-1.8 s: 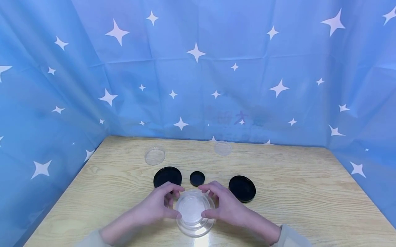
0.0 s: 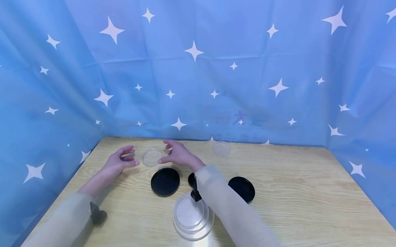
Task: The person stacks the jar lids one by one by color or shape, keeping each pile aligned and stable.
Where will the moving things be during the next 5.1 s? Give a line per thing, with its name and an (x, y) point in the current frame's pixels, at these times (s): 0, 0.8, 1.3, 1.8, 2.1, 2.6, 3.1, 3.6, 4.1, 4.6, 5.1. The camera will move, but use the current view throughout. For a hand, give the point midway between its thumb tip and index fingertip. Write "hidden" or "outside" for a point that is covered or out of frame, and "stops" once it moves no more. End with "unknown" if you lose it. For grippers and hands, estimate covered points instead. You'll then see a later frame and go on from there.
clear plastic lid: (152, 157) (152, 157) (153, 158) (153, 158) (153, 158) (151, 156) (156, 154) (166, 158) (176, 169) (183, 181) (187, 189)
left hand: (141, 154) (145, 156) (151, 156) (152, 158) (152, 157) (150, 157) (153, 155) (163, 158) (172, 168) (179, 181) (183, 190)
right hand: (165, 151) (163, 156) (163, 156) (163, 157) (163, 157) (162, 155) (166, 152) (178, 157) (188, 168) (195, 180) (200, 190)

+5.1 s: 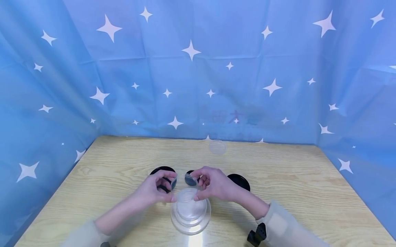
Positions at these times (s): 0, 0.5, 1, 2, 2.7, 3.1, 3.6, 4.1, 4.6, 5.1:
clear plastic lid: (185, 187) (186, 195) (189, 200) (190, 203) stops
left hand: (180, 188) (182, 195) (185, 200) (185, 202) (185, 202) (185, 202) (185, 202) (186, 193) (194, 168) (208, 149)
right hand: (197, 187) (199, 195) (200, 199) (201, 202) (201, 202) (200, 202) (201, 201) (205, 190) (216, 168) (222, 149)

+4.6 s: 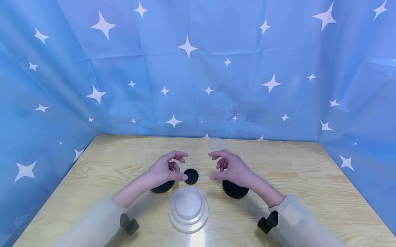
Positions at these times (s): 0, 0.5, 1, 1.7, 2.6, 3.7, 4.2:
left hand: (192, 167) (206, 148) (202, 137) (211, 139) (213, 142) (213, 146) (214, 147)
right hand: (214, 166) (220, 147) (223, 139) (228, 141) (227, 145) (225, 148) (225, 148)

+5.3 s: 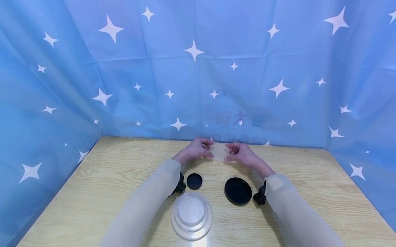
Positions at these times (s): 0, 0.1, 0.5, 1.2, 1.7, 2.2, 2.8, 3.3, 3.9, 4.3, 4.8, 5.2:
small clear plastic lid: (219, 152) (219, 152) (217, 151) (211, 151) (205, 156) (197, 172) (191, 188) (190, 200) (190, 204) stops
left hand: (219, 150) (219, 149) (216, 149) (210, 151) (204, 156) (195, 172) (187, 189) (187, 201) (187, 206) stops
right hand: (231, 151) (230, 151) (228, 151) (223, 152) (218, 157) (211, 172) (204, 189) (202, 200) (201, 206) stops

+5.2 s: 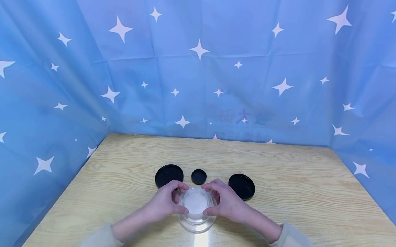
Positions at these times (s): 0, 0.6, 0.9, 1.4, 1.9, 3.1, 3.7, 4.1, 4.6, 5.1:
left hand: (193, 201) (189, 194) (184, 190) (168, 175) (156, 168) (161, 175) (163, 178) stops
right hand: (207, 201) (205, 192) (200, 184) (189, 167) (184, 167) (185, 172) (184, 174) stops

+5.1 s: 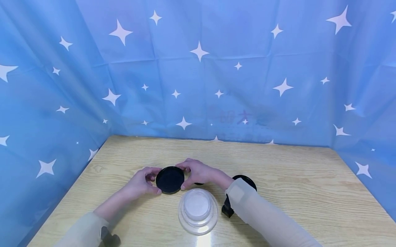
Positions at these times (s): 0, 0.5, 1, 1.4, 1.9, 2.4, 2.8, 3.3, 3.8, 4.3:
large black lid: (170, 179) (170, 177) (178, 177) (190, 185) (209, 201) (230, 210) (244, 216) (250, 220) (254, 222) (254, 223)
left hand: (166, 181) (165, 178) (172, 177) (185, 185) (202, 200) (224, 208) (236, 215) (244, 220) (249, 221) (248, 221)
right hand: (183, 177) (183, 175) (191, 175) (204, 183) (222, 200) (245, 208) (259, 215) (264, 219) (268, 222) (269, 223)

